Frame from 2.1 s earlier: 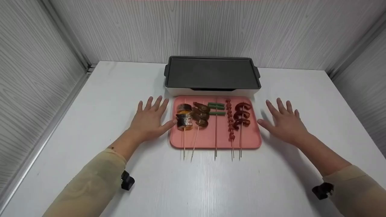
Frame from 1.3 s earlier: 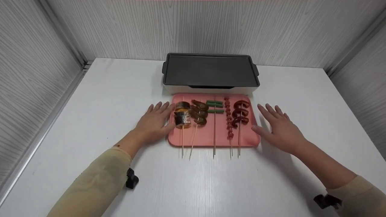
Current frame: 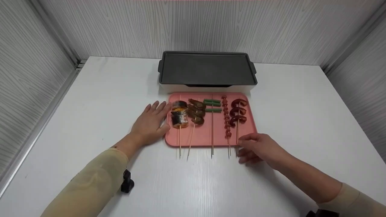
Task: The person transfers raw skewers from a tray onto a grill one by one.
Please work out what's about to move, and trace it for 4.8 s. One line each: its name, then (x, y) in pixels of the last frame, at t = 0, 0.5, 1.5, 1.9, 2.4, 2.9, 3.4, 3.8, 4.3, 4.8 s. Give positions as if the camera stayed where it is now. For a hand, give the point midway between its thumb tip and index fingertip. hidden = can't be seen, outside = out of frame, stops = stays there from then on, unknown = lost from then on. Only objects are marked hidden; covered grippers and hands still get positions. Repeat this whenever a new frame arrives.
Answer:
dark red octopus tentacle skewer: (238, 116) (238, 116) (246, 105) (257, 81) (255, 68) (249, 68) (245, 70) stops
right hand: (236, 139) (233, 141) (245, 135) (253, 112) (253, 95) (249, 91) (247, 92) (247, 92) (248, 94) (246, 117)

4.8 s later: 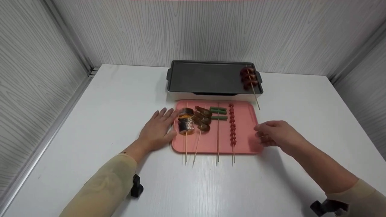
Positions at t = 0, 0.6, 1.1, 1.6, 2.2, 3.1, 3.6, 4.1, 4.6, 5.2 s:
small red sausage skewer: (233, 127) (233, 127) (233, 127) (233, 127) (233, 126) (238, 124) (238, 113) (238, 97) (237, 86) (237, 81)
right hand: (251, 125) (238, 150) (232, 155) (229, 156) (230, 157) (239, 156) (243, 150) (242, 134) (238, 119) (236, 108)

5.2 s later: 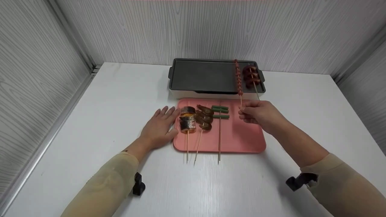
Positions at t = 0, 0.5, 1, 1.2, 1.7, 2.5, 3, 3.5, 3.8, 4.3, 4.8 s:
right hand: (238, 106) (235, 103) (235, 102) (235, 102) (235, 102) (236, 103) (239, 122) (232, 146) (226, 152) (220, 157) (216, 156)

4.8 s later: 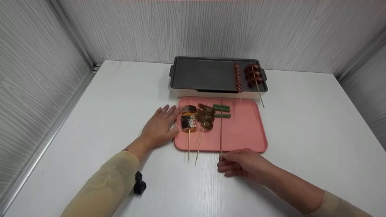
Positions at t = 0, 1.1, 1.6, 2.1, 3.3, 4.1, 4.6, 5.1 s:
green vegetable skewer: (222, 116) (224, 113) (222, 105) (226, 78) (224, 73) stops
right hand: (218, 155) (222, 157) (225, 153) (225, 121) (223, 96) (227, 104) (251, 120) (254, 123)

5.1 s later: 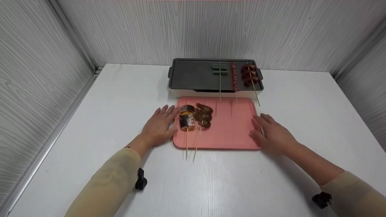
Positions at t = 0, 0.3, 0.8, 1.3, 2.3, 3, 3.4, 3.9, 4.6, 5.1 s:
silver-skinned fish chunk skewer: (188, 122) (188, 122) (188, 122) (188, 122) (188, 122) (187, 119) (187, 119) (187, 118) (185, 117) (183, 109)
left hand: (176, 114) (175, 113) (168, 111) (171, 129) (184, 150) (186, 146) (186, 144) (186, 144) (184, 144) (181, 138)

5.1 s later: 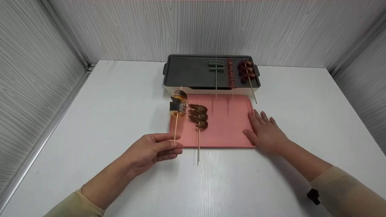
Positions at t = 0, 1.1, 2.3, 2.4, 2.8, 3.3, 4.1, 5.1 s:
silver-skinned fish chunk skewer: (178, 107) (181, 66) (178, 68) (178, 68) stops
left hand: (176, 138) (179, 93) (177, 86) (176, 87) (174, 90) (174, 93) (189, 133) (199, 153)

